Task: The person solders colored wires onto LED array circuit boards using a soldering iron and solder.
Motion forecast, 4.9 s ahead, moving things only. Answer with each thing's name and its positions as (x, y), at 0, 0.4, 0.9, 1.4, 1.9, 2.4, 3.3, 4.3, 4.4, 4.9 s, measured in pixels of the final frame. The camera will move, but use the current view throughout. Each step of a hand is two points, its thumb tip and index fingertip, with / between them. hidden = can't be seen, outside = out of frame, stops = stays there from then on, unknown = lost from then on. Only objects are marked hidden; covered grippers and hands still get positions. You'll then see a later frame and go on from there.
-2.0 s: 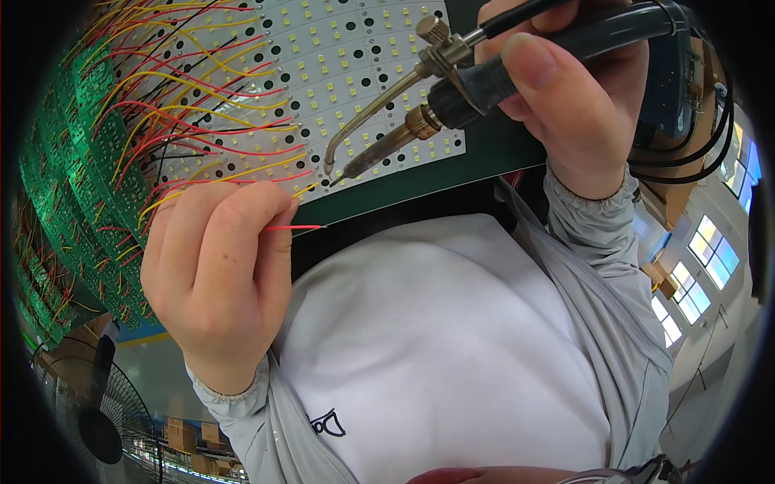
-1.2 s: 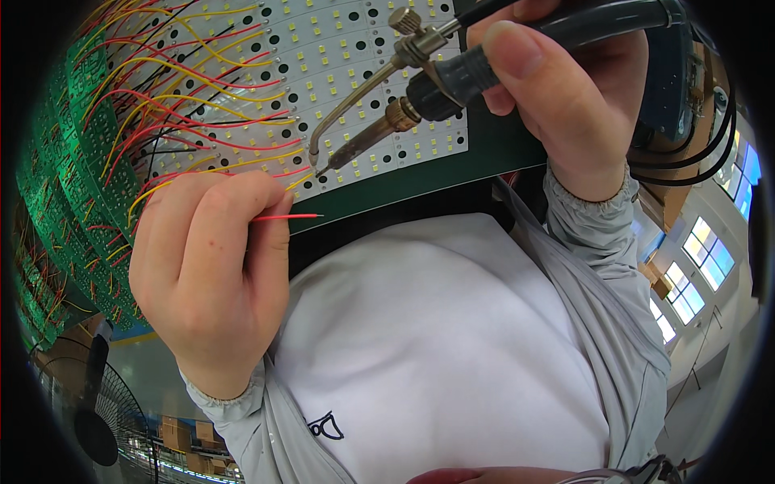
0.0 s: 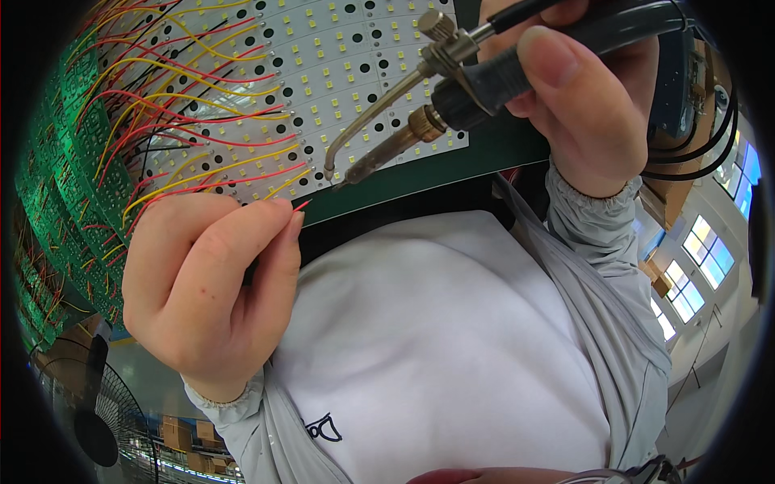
soldering iron with solder feed tube: (478, 93) (473, 96) (454, 97) (485, 80) (488, 72) (471, 70) (435, 75) (555, 34) (555, 19) outside
left hand: (278, 224)/(275, 207) (283, 202)/(278, 196) (280, 196)/(279, 191) (282, 193)/(281, 187) (272, 202)/(263, 183) (252, 184)/(253, 171) unknown
right hand: (515, 74)/(565, 16) (554, 104)/(588, 34) (505, 93)/(547, 27) (591, 8)/outside (570, 19)/outside (550, 37)/(562, 6) (497, 51)/outside (587, 10)/outside outside outside

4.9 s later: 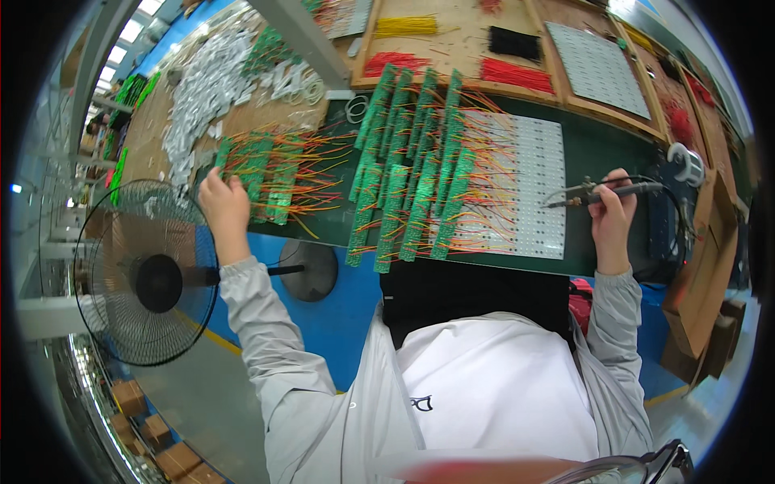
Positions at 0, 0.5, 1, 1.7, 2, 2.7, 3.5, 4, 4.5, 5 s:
soldering iron with solder feed tube: (597, 197) (591, 194) (627, 174) (611, 125) (602, 125) (587, 121) (578, 123) (573, 119) (575, 120) (580, 116)
green circuit board strip with wires: (220, 162) (195, 161) (452, 108) (463, 109) (464, 132) hidden hidden hidden hidden hidden
left hand: (228, 180)/(213, 173) (190, 172)/(185, 167) (424, 129)/(415, 118) (451, 91)/(434, 84) (489, 86)/(483, 81) (492, 90)/(496, 86) (501, 111)/(502, 107) (502, 115)/(505, 110) (501, 115)/(504, 111) (497, 115)/(499, 98)
right hand: (597, 185)/(604, 176) (590, 183)/(596, 181) (631, 162)/(636, 160) (618, 114)/(622, 120) (602, 113)/(607, 115) (591, 114)/(598, 113) (582, 115)/(593, 112) (582, 112)/(591, 109) (581, 113)/(593, 109) (591, 108)/(599, 108)

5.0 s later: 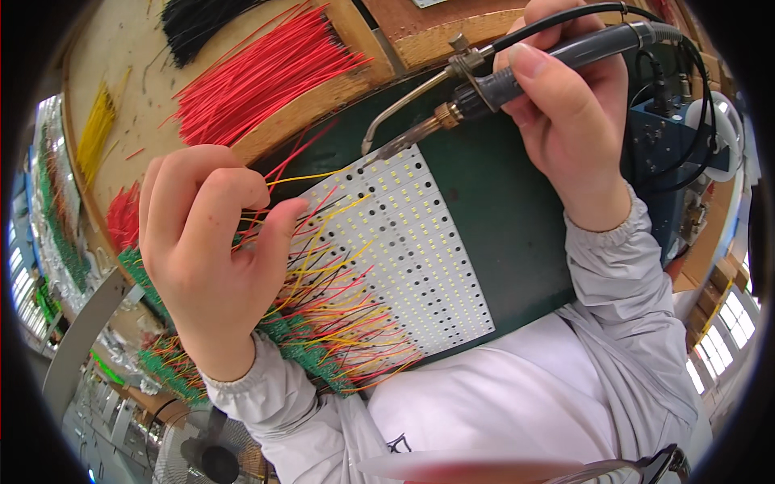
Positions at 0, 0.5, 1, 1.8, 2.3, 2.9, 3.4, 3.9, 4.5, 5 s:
soldering iron with solder feed tube: (487, 93) (489, 90) (483, 92) (484, 121) (475, 120) (466, 123) (467, 124) (503, 106) (447, 83) (440, 78)
green circuit board strip with wires: hidden (259, 294) (259, 294) (259, 294) (259, 294) (259, 294) (259, 294) (259, 294) (259, 294) (275, 293)
left hand: (283, 198)/(254, 187) (243, 231)/(222, 219) (250, 220)/(257, 213) (296, 192)/(294, 191) (298, 190)/(293, 188) (302, 186)/(297, 185) (302, 189)/(299, 189) (314, 188)/(306, 186) (198, 249)/(186, 226) (250, 280)/(240, 286)
right hand: (525, 64)/(543, 42) (502, 62)/(520, 43) (496, 59)/(511, 41) (505, 97)/(531, 48) (505, 91)/(529, 44) (487, 115)/(510, 58) (494, 108)/(524, 59) (526, 72)/(539, 42) (457, 40)/(474, 36) (450, 35)/(464, 37)

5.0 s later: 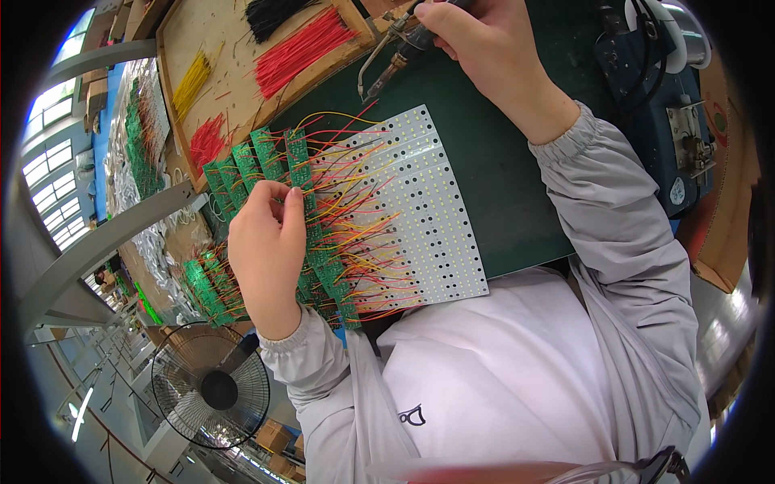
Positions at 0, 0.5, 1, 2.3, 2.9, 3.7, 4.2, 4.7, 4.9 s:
soldering iron with solder feed tube: (418, 39) (420, 40) (423, 43) (427, 41) (430, 39) (432, 41) (484, 83) (470, 85) (467, 87)
green circuit board strip with wires: (305, 194) (299, 197) (316, 185) (309, 185) (317, 201) (295, 137) stops
left hand: (292, 189)/(284, 197) (276, 181)/(282, 190) (301, 164)/(290, 166) (281, 149)/(287, 140) (312, 142)/(307, 141) (360, 175)/(369, 171) (364, 153)/(365, 146) (354, 151)/(358, 144) (358, 152)/(360, 145)
right hand: (419, 11)/(430, 11) (423, 5)/(430, 6) (424, 10)/(433, 11) (425, 5)/(432, 7) (428, 2)/(434, 8) (436, 9)/(451, 13) (478, 60)/(495, 42) (467, 62)/(486, 39) (465, 63)/(483, 38)

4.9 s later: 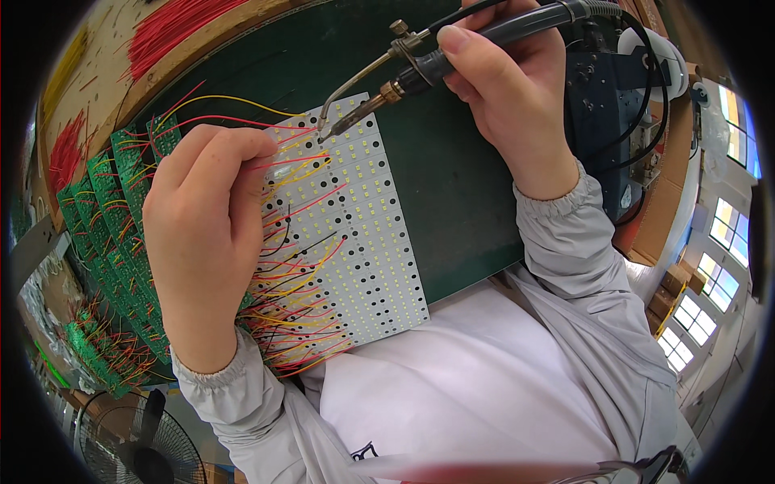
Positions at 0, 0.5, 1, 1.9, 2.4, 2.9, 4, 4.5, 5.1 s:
soldering iron with solder feed tube: (429, 70) (421, 69) (434, 72) (437, 81) (426, 85) (420, 82) (447, 68) (439, 67) (445, 61)
left hand: (253, 157)/(259, 145) (257, 160)/(261, 148) (257, 166)/(262, 152) (266, 163)/(260, 163) (268, 160)/(261, 157) (267, 163)/(262, 156) (205, 222)/(201, 205) (210, 196)/(198, 192) (232, 213)/(246, 192)
right hand: (439, 38)/(464, 16) (426, 42)/(457, 18) (445, 46)/(469, 23) (452, 50)/(480, 23) (434, 57)/(461, 25) (428, 53)/(455, 22) (466, 33)/(483, 28) (452, 30)/(470, 22) (458, 19)/(475, 22)

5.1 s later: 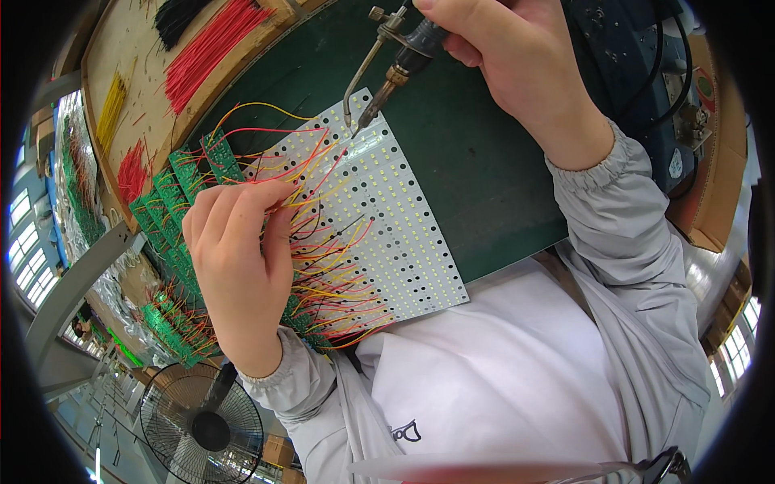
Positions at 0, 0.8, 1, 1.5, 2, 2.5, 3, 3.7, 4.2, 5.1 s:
soldering iron with solder feed tube: (421, 44) (429, 38) (429, 39) (431, 34) (432, 37) (420, 49) (425, 42) (417, 63) (413, 59) (404, 65)
left hand: (274, 206)/(281, 189) (268, 213)/(259, 201) (273, 202)/(264, 198) (296, 194)/(303, 190) (305, 195)/(307, 189) (298, 181)/(301, 170) (326, 206)/(331, 201) (305, 180)/(312, 171) (302, 176)/(310, 165) (301, 173)/(310, 163)
right hand: outside outside outside outside outside (415, 12)/(443, 0) (416, 1)/outside (407, 30)/outside (401, 18)/outside (395, 36)/(415, 6)

